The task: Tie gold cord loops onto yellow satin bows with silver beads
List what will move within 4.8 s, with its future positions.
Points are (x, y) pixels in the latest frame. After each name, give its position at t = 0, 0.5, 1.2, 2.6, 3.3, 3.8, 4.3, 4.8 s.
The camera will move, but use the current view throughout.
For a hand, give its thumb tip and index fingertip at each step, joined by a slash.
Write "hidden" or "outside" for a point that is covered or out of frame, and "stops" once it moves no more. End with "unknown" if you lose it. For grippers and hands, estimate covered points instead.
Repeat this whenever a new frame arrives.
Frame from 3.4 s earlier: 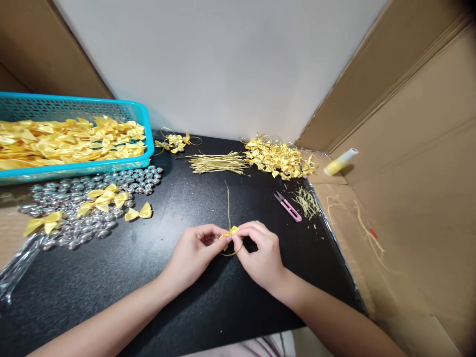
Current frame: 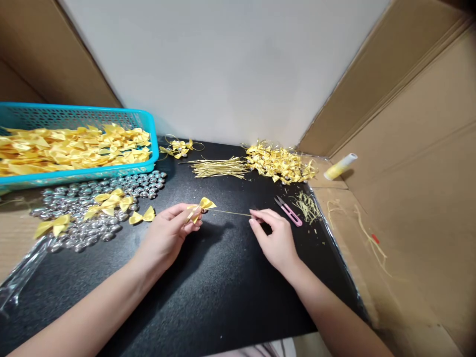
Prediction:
yellow satin bow with silver bead: (204, 206) (209, 211) (207, 208) (232, 241) (229, 234) stops
gold cord loop: (225, 211) (236, 207) (226, 221) (222, 248) (219, 239) stops
left hand: (203, 209)/(198, 214) (211, 214)/(206, 217) (207, 211)/(202, 214) (233, 236)/(226, 248) (230, 232)/(222, 242) stops
right hand: (253, 220)/(246, 217) (278, 202)/(277, 197) (253, 225)/(247, 218) (246, 239)/(239, 236) (249, 239)/(242, 244) stops

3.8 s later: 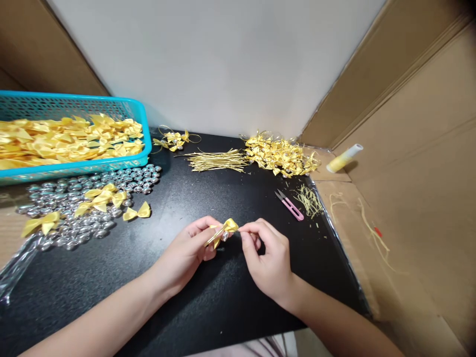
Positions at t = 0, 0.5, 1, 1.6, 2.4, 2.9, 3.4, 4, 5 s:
right hand: (247, 234)/(238, 239) (248, 233)/(239, 238) (247, 235)/(239, 239) (249, 233)/(241, 237) (247, 234)/(239, 239) (246, 235)/(240, 241) (240, 233)/(236, 239) stops

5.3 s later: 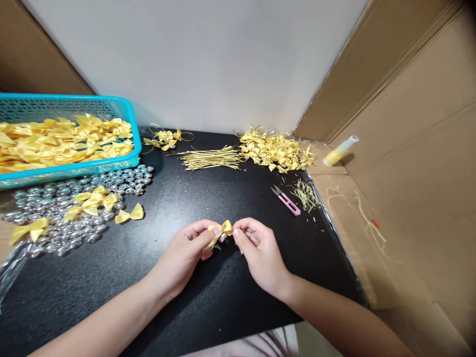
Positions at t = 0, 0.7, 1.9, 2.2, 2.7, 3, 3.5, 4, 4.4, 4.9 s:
gold cord loop: (215, 239) (215, 242) (208, 236) (206, 237) (205, 238) (203, 241) (202, 248) (205, 245) (206, 244) (211, 236)
left hand: (226, 230)/(222, 239) (226, 229)/(222, 228) (225, 234)/(218, 235) (224, 234)/(214, 234) (225, 237)/(217, 237) (223, 238)/(217, 237) (226, 242)/(217, 239) (224, 239)/(215, 238) (224, 240)/(213, 242) (220, 241)/(218, 229)
right hand: (233, 231)/(231, 236) (234, 228)/(233, 235) (238, 232)/(231, 241) (235, 234)/(230, 242) (238, 235)/(231, 243) (237, 236)/(230, 244) (237, 237)/(231, 246) (236, 234)/(231, 243) stops

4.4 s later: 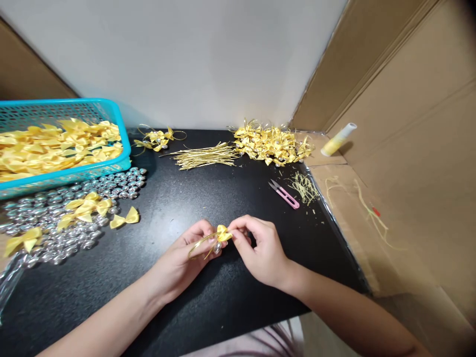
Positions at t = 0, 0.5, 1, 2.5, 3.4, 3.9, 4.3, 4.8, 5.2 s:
gold cord loop: (202, 244) (206, 235) (209, 233) (215, 247) (207, 241) (210, 240) (213, 243) (214, 245) (204, 253)
left hand: (220, 240)/(209, 242) (214, 241)/(214, 229) (218, 239)/(218, 223) (224, 237)/(219, 237) (222, 238)/(209, 242) (223, 239)/(218, 236) (224, 241)/(221, 234) (224, 242)/(222, 234) (225, 242)/(217, 236)

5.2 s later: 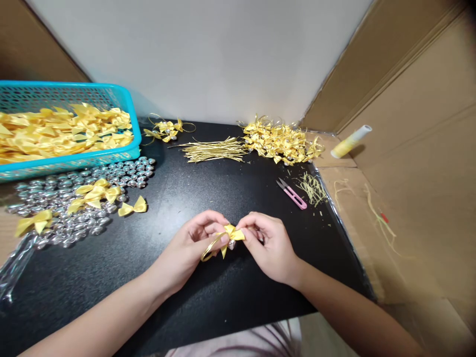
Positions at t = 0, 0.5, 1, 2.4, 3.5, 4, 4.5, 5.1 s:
gold cord loop: (212, 247) (211, 243) (210, 252) (211, 235) (210, 246) (210, 236) (216, 231) (219, 233)
left hand: (234, 237)/(226, 231) (234, 237)/(212, 239) (234, 241)/(215, 238) (231, 238)/(220, 235) (233, 234)/(222, 229) (233, 235)/(219, 235) (233, 236)/(226, 232) (232, 233)/(230, 228)

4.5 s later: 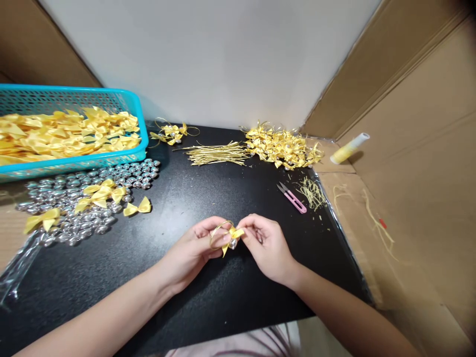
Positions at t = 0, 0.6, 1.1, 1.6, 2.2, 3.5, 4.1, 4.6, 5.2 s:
gold cord loop: (218, 232) (222, 235) (222, 233) (215, 234) (213, 246) (212, 245) (212, 247) (212, 239) (218, 235)
left hand: (235, 238)/(228, 233) (234, 234)/(232, 230) (234, 234)/(232, 228) (235, 236)/(231, 230) (237, 235)/(219, 227) (236, 234)/(218, 232) (237, 236)/(213, 236) (238, 236)/(212, 239) (236, 235)/(223, 229)

